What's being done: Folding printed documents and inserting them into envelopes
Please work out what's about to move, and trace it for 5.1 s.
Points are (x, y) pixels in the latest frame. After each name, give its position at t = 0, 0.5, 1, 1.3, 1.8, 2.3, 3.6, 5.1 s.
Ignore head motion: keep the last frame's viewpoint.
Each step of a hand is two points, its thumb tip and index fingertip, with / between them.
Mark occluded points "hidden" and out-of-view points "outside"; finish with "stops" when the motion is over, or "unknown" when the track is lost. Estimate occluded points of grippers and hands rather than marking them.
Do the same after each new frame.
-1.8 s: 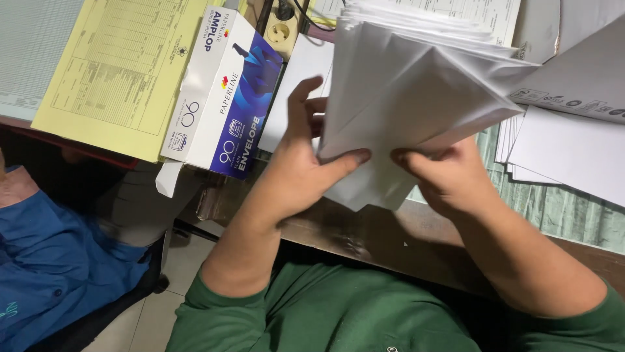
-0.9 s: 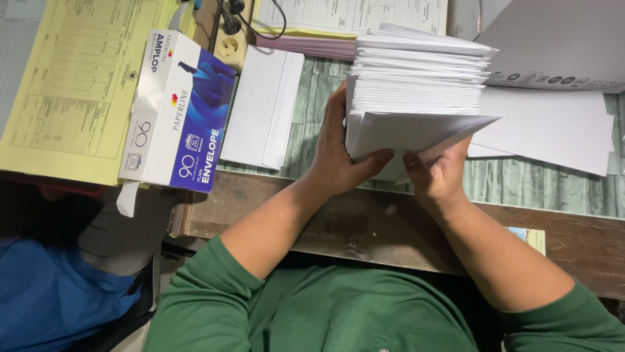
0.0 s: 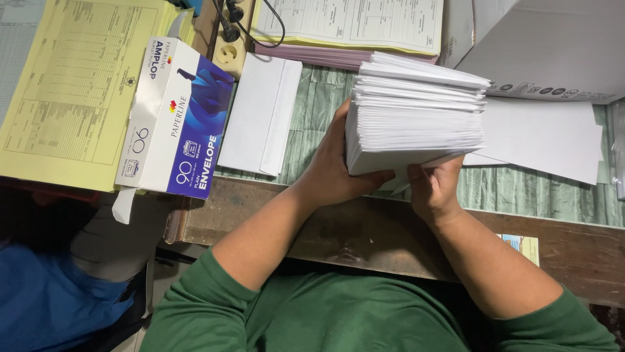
thick stack of white envelopes: (416, 115) (420, 124) (393, 127) (401, 122) (392, 127) (420, 122) (423, 124) (422, 103)
left hand: (390, 179)/(358, 91) (386, 182)/(364, 102) (385, 184)/(363, 101) (379, 189)/(361, 103) (383, 187)/(362, 104) (387, 184)/(366, 102) (391, 191)/(362, 100) (387, 157)/(373, 114)
right hand: (440, 173)/(448, 99) (507, 250)/(607, 27) (357, 207)/(394, 40) (341, 193)/(438, 14) (337, 207)/(396, 46) outside/(617, 105) (460, 229)/(569, 76) (395, 151)/(410, 120)

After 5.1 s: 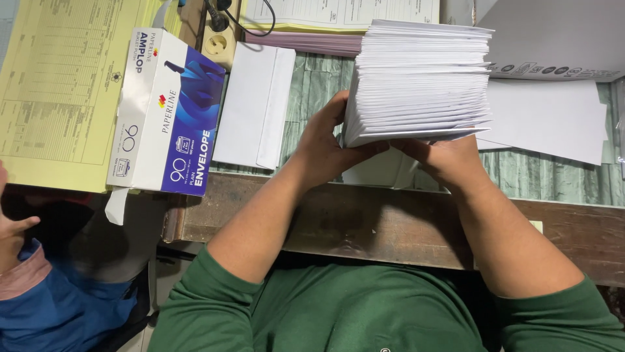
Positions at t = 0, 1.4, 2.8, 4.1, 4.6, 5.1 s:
thick stack of white envelopes: (420, 86) (371, 99) (383, 122) (378, 124) (377, 123) (372, 126)
white and blue Paperline envelope box: (167, 112) (167, 112) (167, 112) (167, 112) (181, 108) (176, 109)
left hand: (385, 144)/(370, 100) (314, 91)/(299, 92) (326, 127)/(326, 105) (289, 101)/(258, 99) (287, 94)/(237, 66) (284, 110)/(226, 70)
right hand: (394, 138)/(408, 105) (415, 126)/(424, 96) (436, 131)/(427, 111) (424, 127)/(438, 126) (423, 126)/(441, 126) (425, 129)/(417, 120)

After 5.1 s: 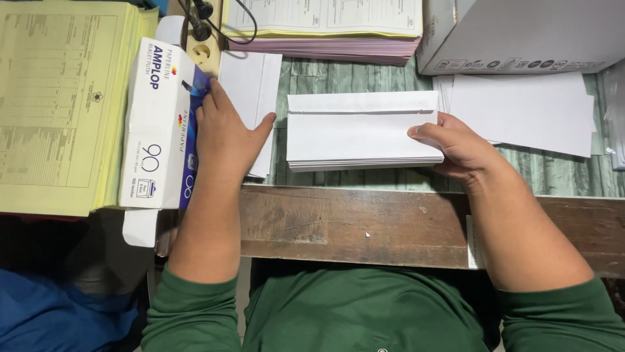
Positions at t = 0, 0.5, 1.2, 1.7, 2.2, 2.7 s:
thick stack of white envelopes: (363, 130) (364, 127) (370, 104) (356, 97) (292, 78) (388, 105)
left hand: (273, 119)/(212, 82) (260, 104)/(214, 74) (254, 109)/(211, 84) (239, 91)/(225, 75) (203, 85)/(213, 68) (227, 96)/(214, 84)
right hand: (415, 131)/(408, 122) (412, 132)/(426, 119) (416, 123)/(413, 117) (394, 131)/(397, 103) (325, 122)/(347, 97) (440, 131)/(438, 116)

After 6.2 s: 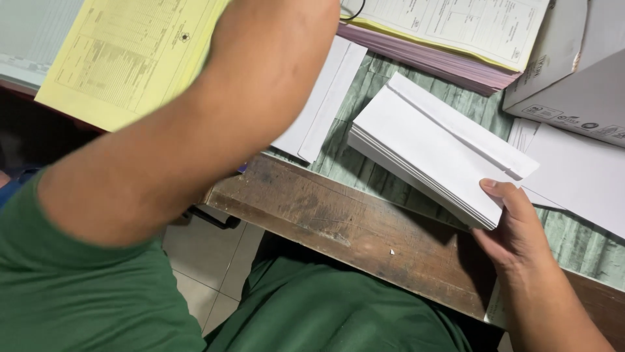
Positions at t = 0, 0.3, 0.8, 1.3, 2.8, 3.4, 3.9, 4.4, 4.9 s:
thick stack of white envelopes: (439, 152) (432, 138) (363, 104) (317, 103) (306, 82) (306, 78) (305, 75) (306, 74) (307, 70)
left hand: (253, 59)/(293, 60) (316, 231)/(310, 195) (324, 117)/(339, 113) (306, 118)/(300, 100) (327, 172)/(266, 117) (308, 166)/(256, 108) (315, 162)/(258, 108) (313, 158)/(256, 109) (311, 159)/(255, 109)
right hand: (483, 185)/(480, 159) (467, 185)/(467, 156) (378, 156)/(412, 132) (400, 149)/(371, 130) (323, 89)/(352, 69) (315, 95)/(352, 67) (319, 99)/(352, 64) (321, 100)/(348, 60) (326, 96)/(347, 57)

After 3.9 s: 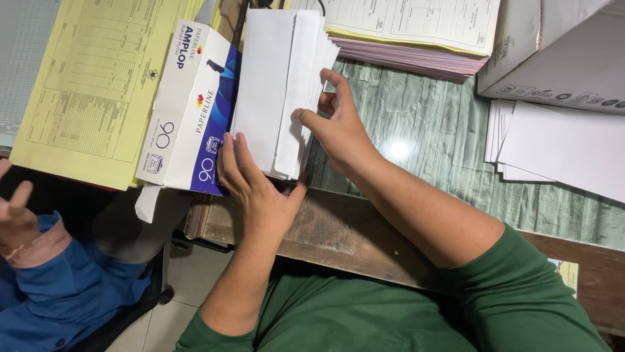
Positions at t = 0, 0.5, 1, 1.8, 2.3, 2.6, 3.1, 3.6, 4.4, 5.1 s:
thick stack of white envelopes: (280, 94) (281, 93) (281, 89) (282, 93) (283, 116) (285, 116) (284, 117) (285, 118) (287, 117) (285, 113)
left hand: (305, 177)/(238, 135) (303, 173)/(236, 136) (300, 174)/(235, 136) (294, 180)/(244, 136) (292, 199)/(244, 149) (307, 216)/(247, 148) (284, 107)/(227, 82) (283, 101)/(270, 102) (291, 105)/(248, 75) (329, 177)/(323, 135)
right hand: (297, 115)/(325, 75) (300, 116)/(320, 72) (305, 112)/(319, 70) (285, 113)/(333, 79) (285, 137)/(327, 95) (289, 124)/(332, 106) (294, 123)/(330, 124) (296, 117)/(329, 127) (290, 116)/(315, 116) (352, 93)/(361, 111)

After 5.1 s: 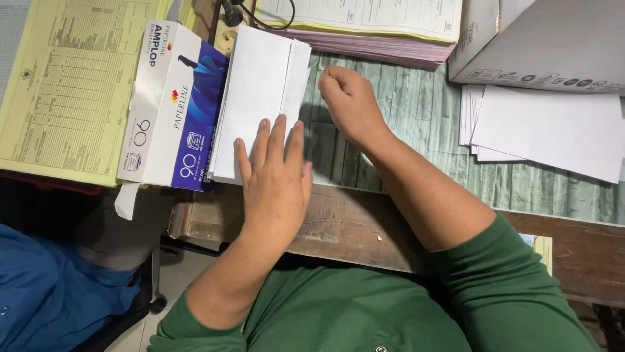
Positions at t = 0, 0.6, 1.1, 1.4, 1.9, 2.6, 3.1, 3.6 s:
white printed form sheet: (361, 17) (361, 17) (361, 17) (361, 17) (361, 17) (361, 17) (361, 17) outside
left hand: (308, 166)/(299, 125) (304, 161)/(257, 100) (299, 161)/(233, 84) (294, 161)/(233, 86) (316, 158)/(239, 77) (419, 164)/(388, 171) (406, 191)/(377, 194) (411, 194)/(379, 191)
right hand: (326, 83)/(335, 100) (414, 133)/(415, 144) (408, 159)/(405, 162) (394, 169)/(391, 170) (391, 171)/(387, 167) (410, 152)/(407, 140) (452, 43)/(432, 7) (462, 24)/(451, 18)

